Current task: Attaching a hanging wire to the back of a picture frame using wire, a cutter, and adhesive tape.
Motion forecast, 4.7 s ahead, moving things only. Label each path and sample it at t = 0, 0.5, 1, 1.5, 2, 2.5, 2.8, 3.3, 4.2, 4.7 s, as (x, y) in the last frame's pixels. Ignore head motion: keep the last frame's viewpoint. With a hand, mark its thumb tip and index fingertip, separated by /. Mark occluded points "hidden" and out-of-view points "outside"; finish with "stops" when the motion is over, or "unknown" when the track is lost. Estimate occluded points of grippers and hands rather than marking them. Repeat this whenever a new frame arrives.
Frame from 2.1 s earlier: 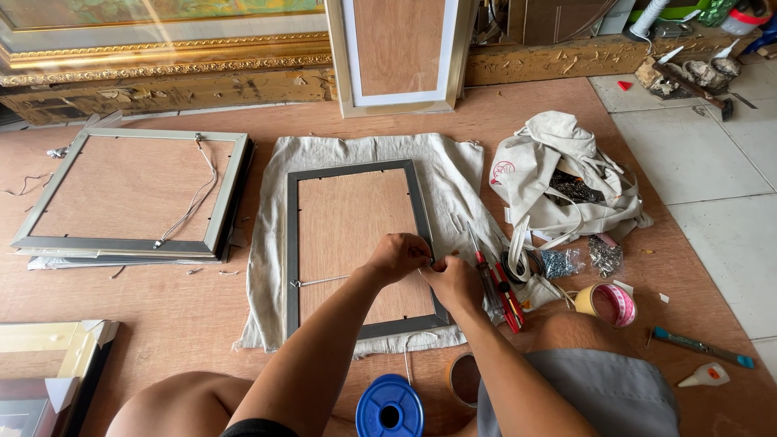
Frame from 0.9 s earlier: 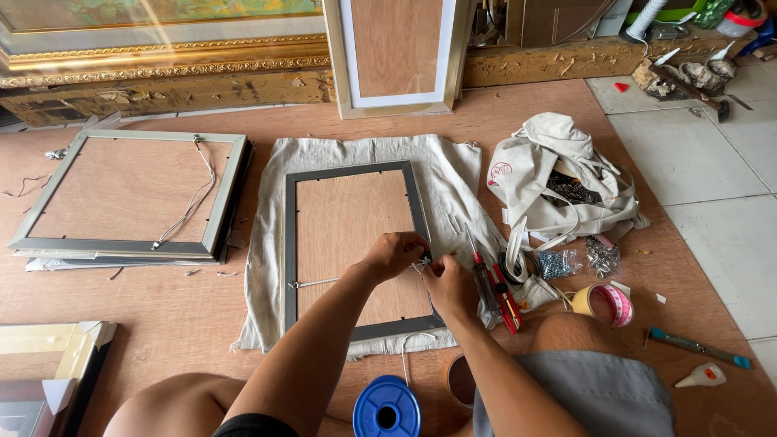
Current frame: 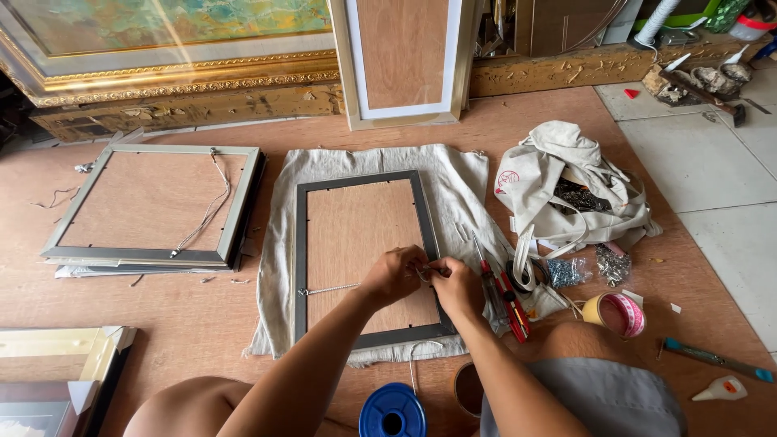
white hanging cord: (352, 288) (367, 283) (363, 283) (364, 283) (367, 281) (370, 281) (359, 285) (375, 301) (391, 314) (340, 307)
left hand: (417, 275)/(427, 266) (433, 257)/(421, 251) (435, 253)/(420, 239) (426, 252)/(423, 235) (433, 273)/(431, 242) (436, 271)/(438, 251) (429, 263)/(422, 237) (400, 353)/(382, 298) (401, 346)/(391, 318) (404, 342)/(400, 321)
right hand: (426, 274)/(428, 270) (443, 272)/(447, 281) (433, 263)/(432, 270) (431, 262)/(435, 267) (441, 267)/(440, 264) (441, 264)/(440, 266) (430, 271)/(424, 265) (424, 279)/(419, 278) (425, 278)/(420, 275) (421, 286)/(417, 286)

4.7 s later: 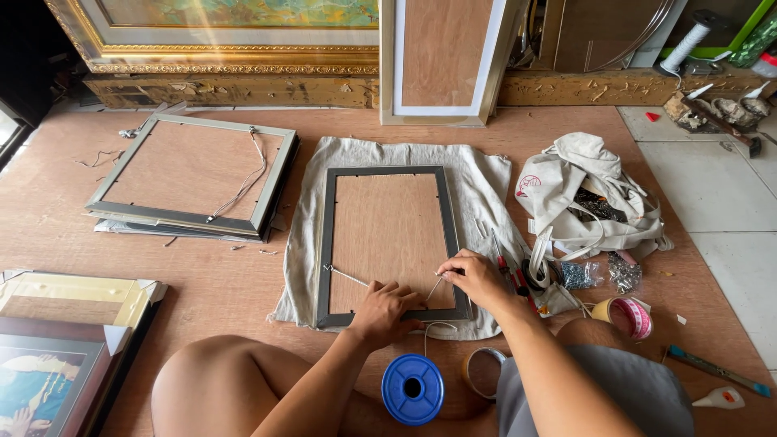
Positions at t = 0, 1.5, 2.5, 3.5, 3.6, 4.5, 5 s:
white hanging cord: (365, 285) (379, 371) stops
brown tape roll: (486, 373) (407, 281) (404, 288) (405, 292) (406, 292) (409, 290) (413, 290)
left hand: (422, 326)/(420, 305) (424, 316)/(424, 303) (400, 313)/(414, 312) (402, 324)/(418, 327) (401, 323)/(417, 326) (409, 333)/(427, 330) (412, 330)/(429, 329)
right hand: (443, 275)/(439, 274) (422, 289)/(420, 269) (415, 316)/(411, 284) (411, 327)/(406, 277) (409, 328)/(404, 278) (414, 323)/(417, 265) (417, 318)/(423, 260)

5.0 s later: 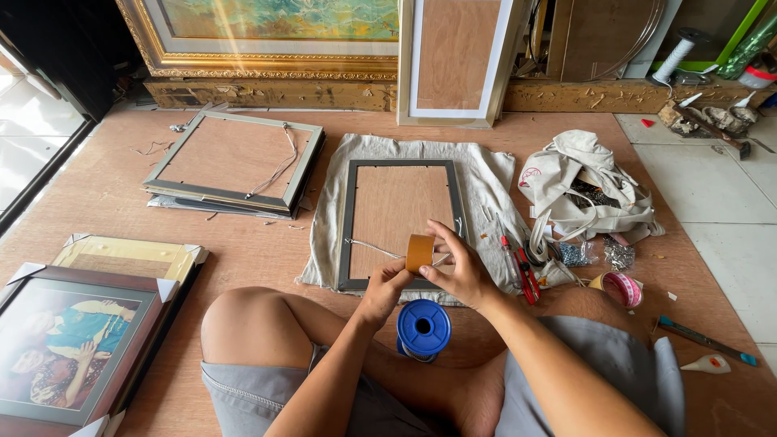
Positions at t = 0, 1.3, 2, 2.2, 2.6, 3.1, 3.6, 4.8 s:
brown tape roll: (420, 254) (429, 259) (419, 252) (417, 254) (427, 250) (424, 246) (427, 252) (410, 241)
left hand: (418, 275)/(433, 272) (423, 280)/(436, 268) (414, 253)/(421, 270) (408, 249)/(418, 269) (421, 263)/(425, 259) (415, 259)/(423, 249) (418, 273)/(428, 254) (393, 241)/(391, 224)
right hand: (423, 270)/(429, 222) (439, 233)/(435, 244) (421, 253)/(428, 239) (420, 258)/(424, 238) (438, 230)/(435, 251) (424, 257)/(433, 223) (436, 232)/(431, 240) (429, 246)/(430, 225)

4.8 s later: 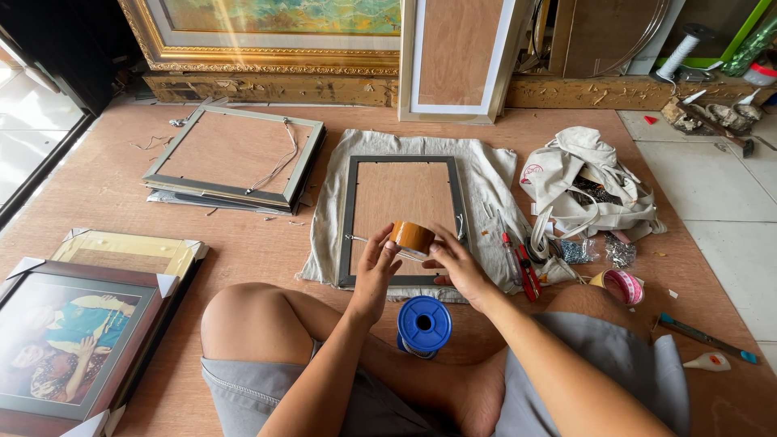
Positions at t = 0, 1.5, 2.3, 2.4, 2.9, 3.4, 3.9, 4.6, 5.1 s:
brown tape roll: (412, 239) (408, 252) (408, 259) (408, 261) (409, 264) (408, 264) (412, 266) (415, 271) (415, 275)
left hand: (395, 239)/(393, 221) (422, 272)/(395, 229) (423, 278)/(397, 232) (422, 280)/(398, 232) (423, 282)/(404, 237) (422, 281)/(403, 238) (423, 269)/(407, 242) (425, 273)/(411, 280) (434, 277)/(434, 258)
right hand: (431, 244)/(431, 222) (427, 272)/(419, 244) (427, 256)/(421, 247) (427, 258)/(427, 256) (427, 263)/(436, 265) (424, 263)/(424, 258) (425, 252)/(429, 256) (432, 253)/(434, 257) (431, 257)/(432, 260)

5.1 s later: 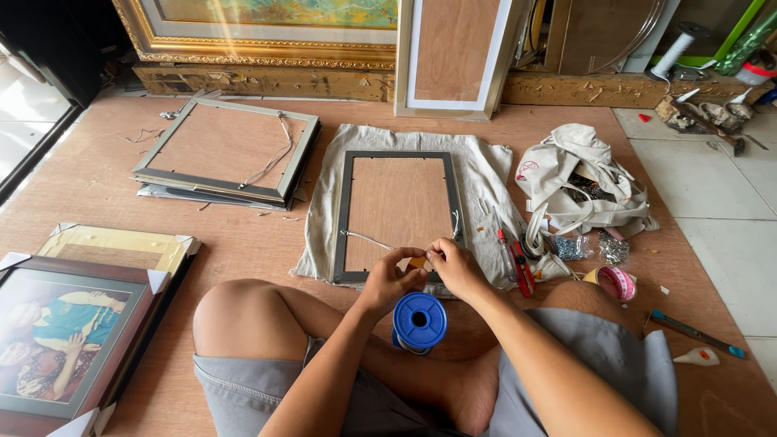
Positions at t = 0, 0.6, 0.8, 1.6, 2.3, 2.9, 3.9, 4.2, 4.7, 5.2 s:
white hanging cord: (384, 245) (384, 245) (384, 245) (384, 245) (384, 245) (384, 245) (384, 245) (384, 245) (478, 200) (483, 183)
brown tape roll: (410, 272) (402, 271) (401, 271) (406, 272) (406, 273) (406, 284) (425, 285) (419, 292) stops
red box cutter: (522, 269) (516, 288) (516, 284) (439, 250) (435, 256) (464, 246) (510, 252) stops
small piece of brown tape: hidden hidden hidden hidden hidden (406, 252) (442, 240) (477, 202) (465, 205) (451, 227)
left hand: (430, 274)/(430, 255) (409, 258)/(404, 240) (409, 256)/(403, 236) (412, 257)/(403, 235) (413, 263)/(406, 238) (415, 273)/(415, 249) (414, 271)/(406, 224) (427, 245)/(433, 239) (444, 232)/(441, 232) (438, 233)/(433, 233)
right hand: (427, 254)/(428, 257) (516, 263)/(528, 251) (507, 269)/(523, 268) (438, 260)/(428, 241) (433, 267)/(426, 250) (463, 259)/(460, 243) (443, 232)/(444, 236) (482, 202)/(479, 200) (471, 202)/(465, 200) (455, 222)/(453, 227)

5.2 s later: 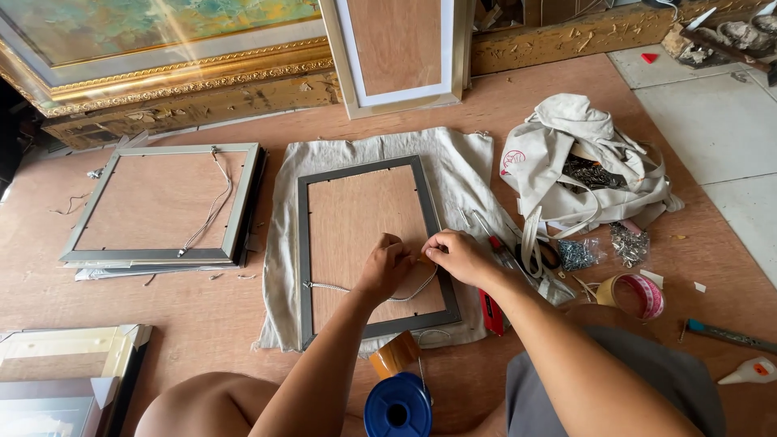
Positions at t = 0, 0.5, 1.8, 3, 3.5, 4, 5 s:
white hanging cord: (401, 300) (397, 299) (399, 297) (354, 293) stops
left hand: (413, 258)/(407, 259) (415, 254)/(410, 259) (427, 268)/(411, 262) (426, 272)/(417, 271) (415, 261)/(416, 271) stops
right hand: (425, 251)/(426, 254) (422, 259)/(421, 250) (426, 258)/(417, 236) (427, 261)/(415, 241) (427, 255)/(424, 241) (426, 283)/(427, 270) (431, 248)/(429, 243)

